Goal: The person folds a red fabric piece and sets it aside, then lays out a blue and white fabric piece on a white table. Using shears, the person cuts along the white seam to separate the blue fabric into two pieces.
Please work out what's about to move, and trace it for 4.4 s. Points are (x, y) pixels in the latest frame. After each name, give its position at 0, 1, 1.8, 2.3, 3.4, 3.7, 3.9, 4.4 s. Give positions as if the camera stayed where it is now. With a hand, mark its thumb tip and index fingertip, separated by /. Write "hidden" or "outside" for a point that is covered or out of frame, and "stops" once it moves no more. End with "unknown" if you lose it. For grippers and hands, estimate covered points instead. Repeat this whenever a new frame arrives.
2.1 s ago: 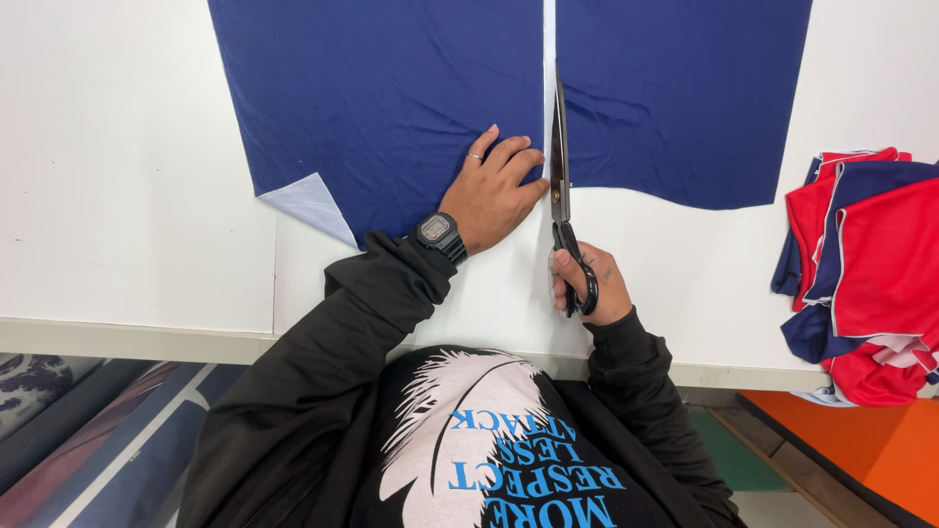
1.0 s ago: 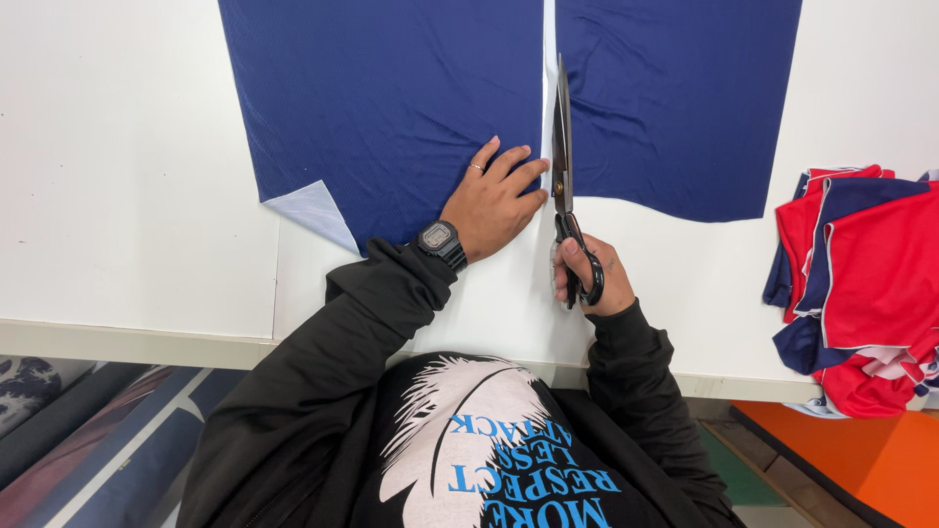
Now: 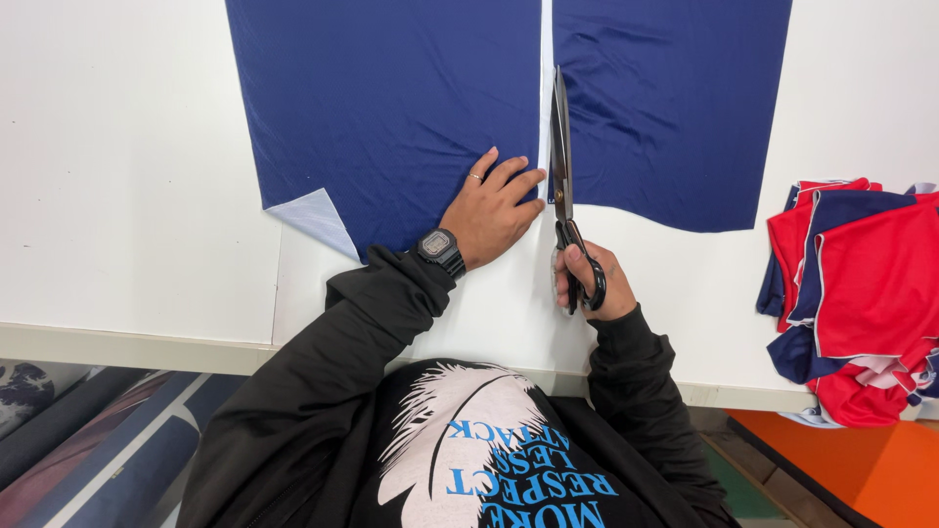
black-handled shears: (563, 205) (558, 184) (560, 165) (560, 161) (562, 147) (562, 153) (561, 145) (558, 131)
blue and white fabric piece: (505, 106) (505, 102) (505, 94) (503, 90) (503, 85) stops
right hand: (573, 240)/(558, 265) (560, 220)/(555, 248) (561, 201)/(555, 232) (568, 194)/(558, 227) (570, 177)/(559, 210) (570, 183)/(559, 215) (568, 180)/(559, 212) (562, 165)/(553, 198)

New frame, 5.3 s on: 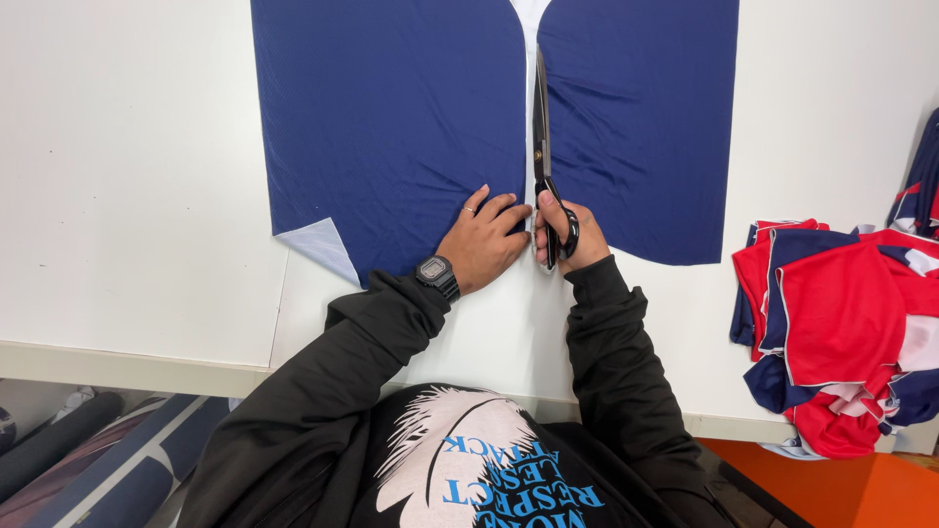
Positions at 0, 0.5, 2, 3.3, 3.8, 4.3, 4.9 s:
black-handled shears: (541, 167) (520, 183) (587, 244) (556, 351) (550, 348) (546, 324) (542, 316)
blue and white fabric piece: (494, 125) (479, 130) (489, 125) (491, 199) (480, 213) stops
left hand: (520, 248)/(519, 241) (501, 247)/(506, 232) (382, 213)/(341, 153) (489, 270)/(486, 244) (500, 232)/(476, 174) (502, 246)/(474, 174) (500, 248)/(475, 175)
right hand: (548, 191)/(540, 224) (533, 201)/(524, 235) (561, 292)/(602, 285) (561, 411)/(562, 405) (560, 399)/(558, 398) (556, 378)/(554, 381) (550, 366)/(550, 373)

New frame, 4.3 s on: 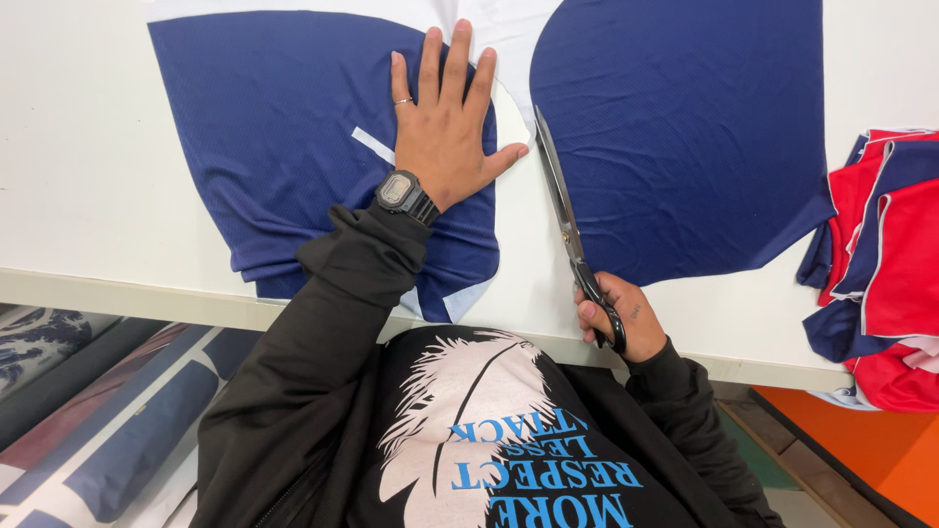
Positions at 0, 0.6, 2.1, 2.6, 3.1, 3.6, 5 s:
black-handled shears: (572, 242) (569, 233) (541, 221) (537, 223) (541, 218) (534, 221) (526, 199)
blue and white fabric piece: (490, 110) (489, 110) (510, 83) (510, 85) (515, 86) (515, 80) (528, 83)
left hand: (522, 149)/(488, 53) (520, 151)/(488, 53) (515, 160)/(492, 57) (514, 163)/(492, 59) (511, 165)/(491, 60) (501, 165)/(501, 64) (508, 165)/(512, 60)
right hand: (580, 302)/(579, 304) (574, 289)/(575, 296) (542, 275)/(536, 296) (534, 275)/(531, 295) (540, 272)/(533, 293) (534, 265)/(522, 287) (517, 250)/(500, 270)

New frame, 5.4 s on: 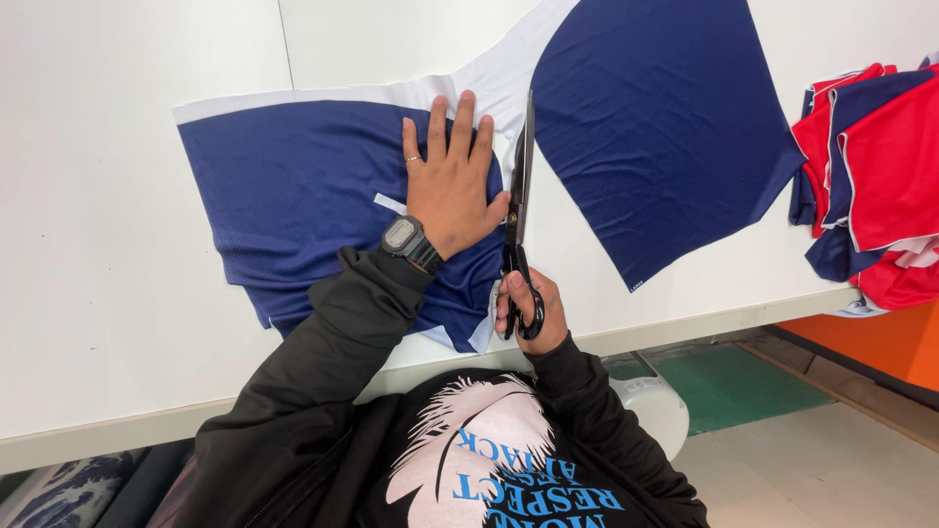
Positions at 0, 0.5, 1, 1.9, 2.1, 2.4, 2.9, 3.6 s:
black-handled shears: (516, 224) (513, 218) (509, 211) (507, 201) (506, 200) (505, 200) (506, 194) (498, 195)
blue and white fabric piece: (500, 135) (498, 128) (499, 128) (501, 124) (499, 123) stops
left hand: (502, 199)/(483, 119) (500, 189)/(483, 118) (497, 182)/(486, 117) (498, 177)/(487, 114) (505, 174)/(487, 115) (506, 168)/(488, 114) (502, 166)/(490, 116) (500, 162)/(485, 117)
right hand: (516, 272)/(502, 293) (512, 267)/(496, 289) (505, 257)/(489, 280) (502, 247)/(481, 270) (500, 245)/(479, 269) (492, 244)/(476, 268) (493, 238)/(472, 262) (485, 236)/(464, 259)

